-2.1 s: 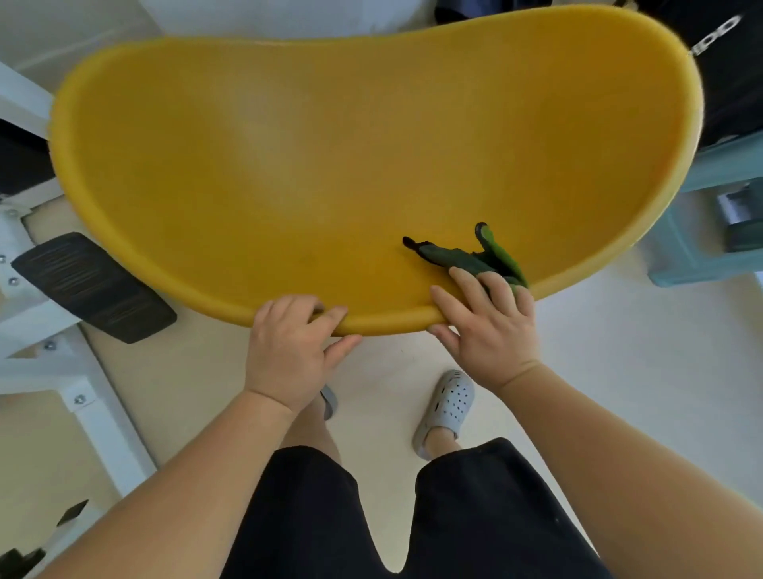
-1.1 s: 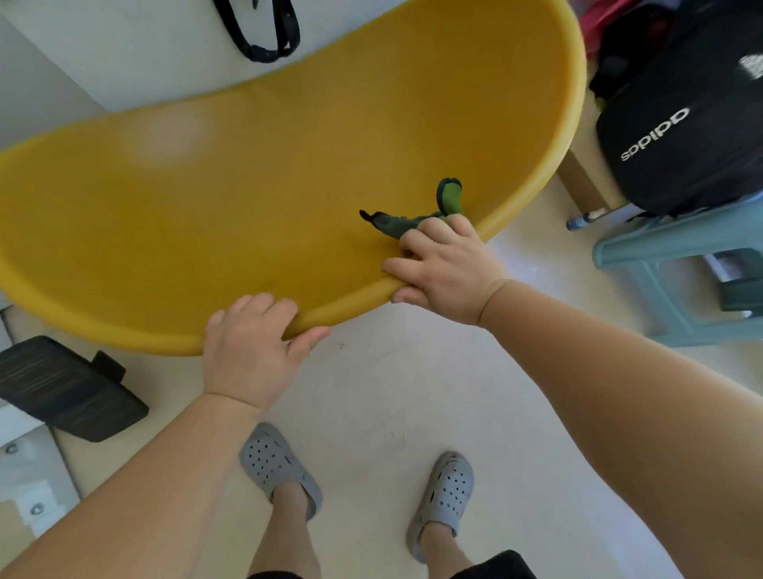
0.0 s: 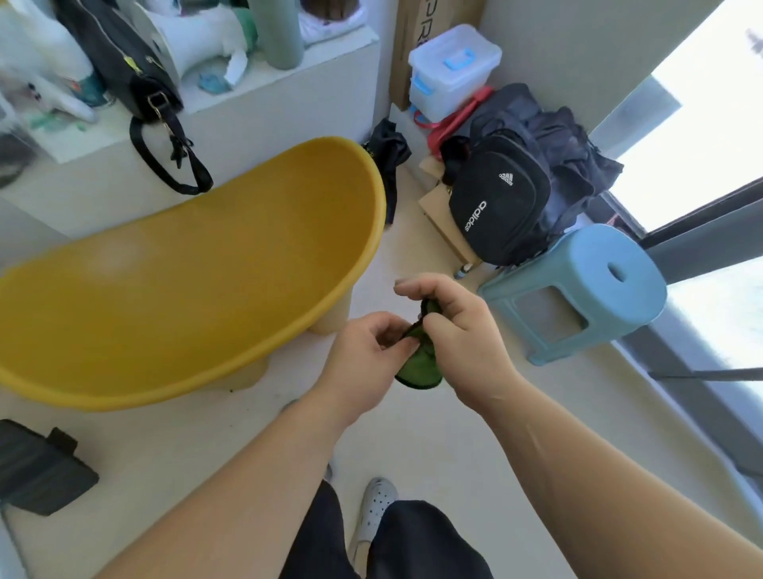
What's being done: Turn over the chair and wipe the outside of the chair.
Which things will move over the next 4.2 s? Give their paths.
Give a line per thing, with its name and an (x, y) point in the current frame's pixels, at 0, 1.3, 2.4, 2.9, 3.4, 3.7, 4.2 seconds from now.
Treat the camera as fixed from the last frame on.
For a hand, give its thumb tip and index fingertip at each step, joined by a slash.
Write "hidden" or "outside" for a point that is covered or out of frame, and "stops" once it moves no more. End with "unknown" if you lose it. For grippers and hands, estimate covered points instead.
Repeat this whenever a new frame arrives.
yellow plastic chair: (197, 286) (197, 286) (265, 275) (271, 289) (259, 296) (260, 285) (272, 281)
green rag with dark trim: (421, 356) (421, 283) (392, 274) (391, 280) (411, 269) (378, 265) (389, 249)
left hand: (412, 338)/(411, 341) (403, 265)/(392, 262) (390, 221)/(374, 225) (424, 270)/(410, 258) (412, 238)/(417, 213) (414, 223)/(411, 211) (438, 235)/(422, 213)
right hand: (433, 329)/(400, 293) (426, 270)/(425, 264) (392, 253)/(394, 252) (398, 262)/(385, 259) (399, 261)/(406, 240) (380, 244)/(375, 231) (383, 226)/(377, 212)

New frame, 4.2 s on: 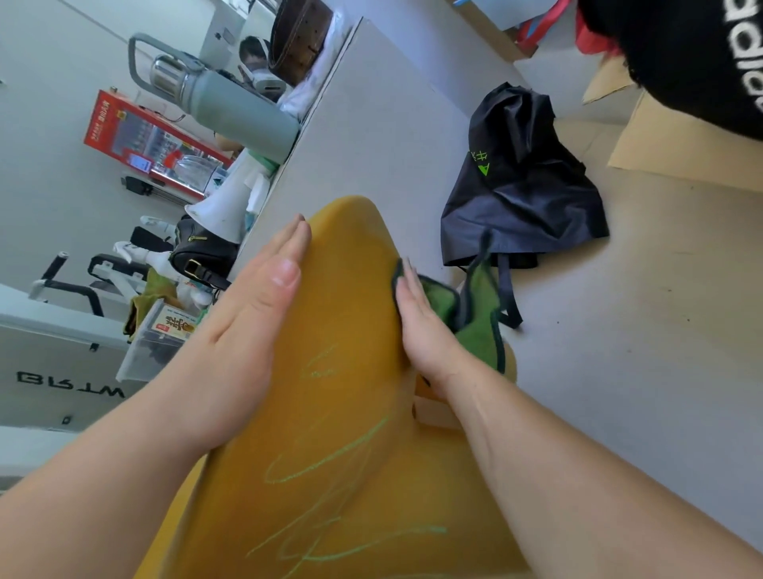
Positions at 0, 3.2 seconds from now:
yellow plastic chair: (340, 418) (314, 506)
green rag with dark trim: (465, 313) (418, 384)
left hand: (298, 249)/(317, 208) (222, 494)/(251, 414)
right hand: (396, 275)/(402, 251) (353, 340)/(380, 298)

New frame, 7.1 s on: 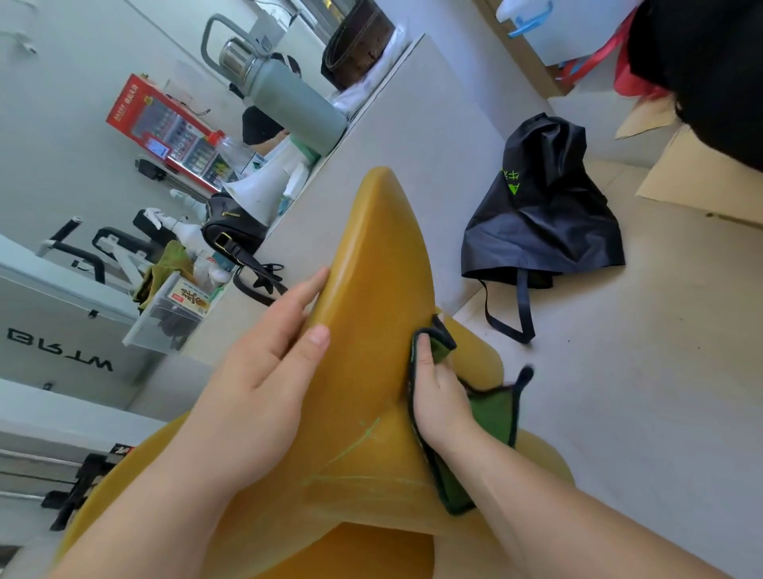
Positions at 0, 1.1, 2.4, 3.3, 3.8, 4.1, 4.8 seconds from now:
yellow plastic chair: hidden (375, 424) (381, 387) (336, 432) (341, 419) (345, 409) (360, 409)
green rag with dark trim: hidden (477, 395) (472, 335) (466, 432) (455, 349) (465, 358) (469, 338)

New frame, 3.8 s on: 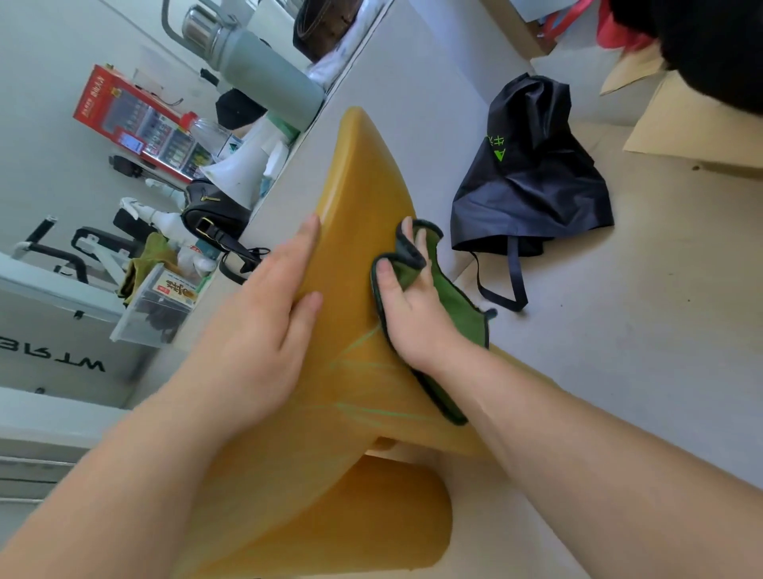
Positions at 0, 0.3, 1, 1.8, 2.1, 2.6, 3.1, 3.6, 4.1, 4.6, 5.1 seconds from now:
yellow plastic chair: (334, 382) (338, 375) (353, 369) (342, 376) (341, 383) (360, 370) (368, 356) (354, 368) (356, 387) (368, 379) (362, 381)
green rag with dark trim: (447, 310) (458, 317) (461, 298) (478, 345) (480, 347) (522, 337) (507, 313) (456, 274) (513, 344) (554, 357) (510, 353)
left hand: (324, 287)/(319, 203) (356, 209)/(350, 134) (304, 312)/(305, 236) (308, 318)/(313, 238) (310, 315)/(316, 238) (343, 219)/(344, 150) (348, 212)/(345, 142) (341, 211)/(341, 144) (325, 291)/(312, 205) (330, 301)/(319, 217) (322, 300)/(316, 217)
right hand: (377, 253)/(409, 210) (362, 297)/(386, 236) (383, 273)/(401, 223) (399, 349)/(417, 290) (397, 337)/(423, 279) (472, 278)/(480, 252) (440, 298)/(452, 253) (361, 268)/(373, 209) (428, 325)/(472, 276) (491, 326)/(512, 292) (449, 338)/(466, 295)

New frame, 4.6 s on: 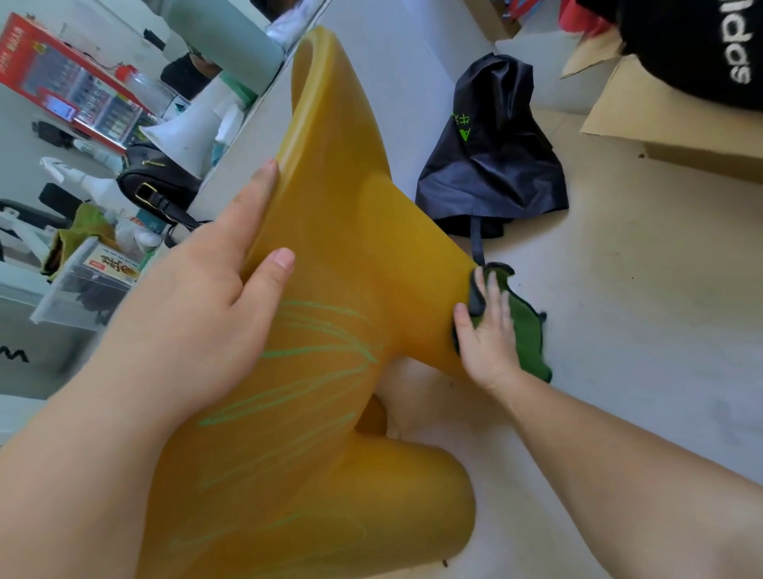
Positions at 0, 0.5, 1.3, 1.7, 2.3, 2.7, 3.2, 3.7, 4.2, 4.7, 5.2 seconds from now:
yellow plastic chair: (328, 334) (321, 337) (314, 350) (303, 358) (320, 330) (305, 323) (303, 323) (149, 505) (172, 571) (198, 517) (222, 490)
green rag with dark trim: (515, 325) (474, 319) (455, 354) (469, 267) (486, 265) (414, 227) (467, 262) (364, 288) (367, 332) (313, 425) (348, 433)
left hand: (285, 246)/(271, 149) (275, 245)/(268, 148) (270, 243)/(267, 150) (269, 237)/(268, 147) (261, 225)/(271, 139) (256, 226)/(268, 148) (244, 228)/(264, 160) (104, 443)/(134, 321) (160, 562)/(100, 400) (148, 541)/(105, 403) (144, 490)/(116, 416)
right hand: (455, 296)/(476, 262) (414, 304)/(432, 261) (384, 369)/(398, 317) (401, 264)/(408, 215) (424, 203)/(421, 182) (340, 215)/(352, 163) (411, 200)/(411, 183) (356, 263)/(360, 221) (366, 330)/(354, 282) (236, 440)/(258, 312) (281, 399)/(324, 329)

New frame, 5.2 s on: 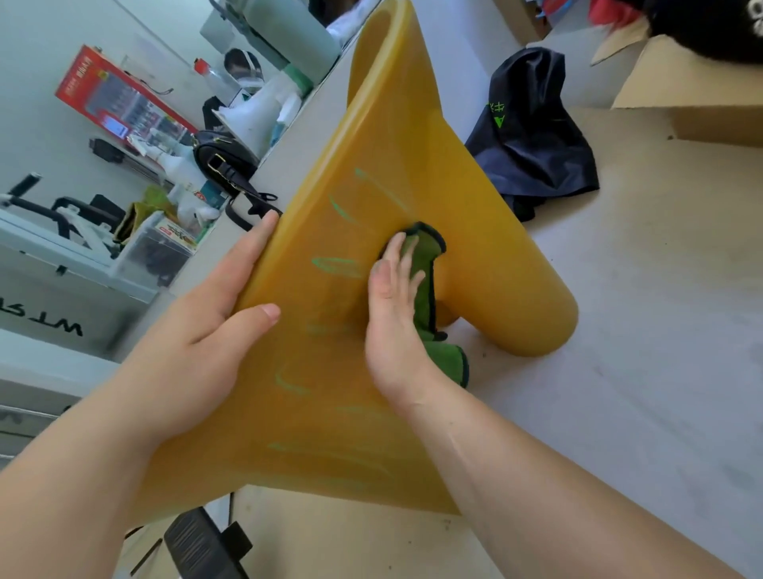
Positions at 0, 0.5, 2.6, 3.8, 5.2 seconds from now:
yellow plastic chair: (340, 298) hidden (337, 336) hidden (344, 371)
green rag with dark trim: (424, 298) (417, 255) (450, 368) hidden (467, 425)
right hand: (382, 244)/(401, 224) (357, 238)/(371, 197) (362, 322)/(393, 267) unknown

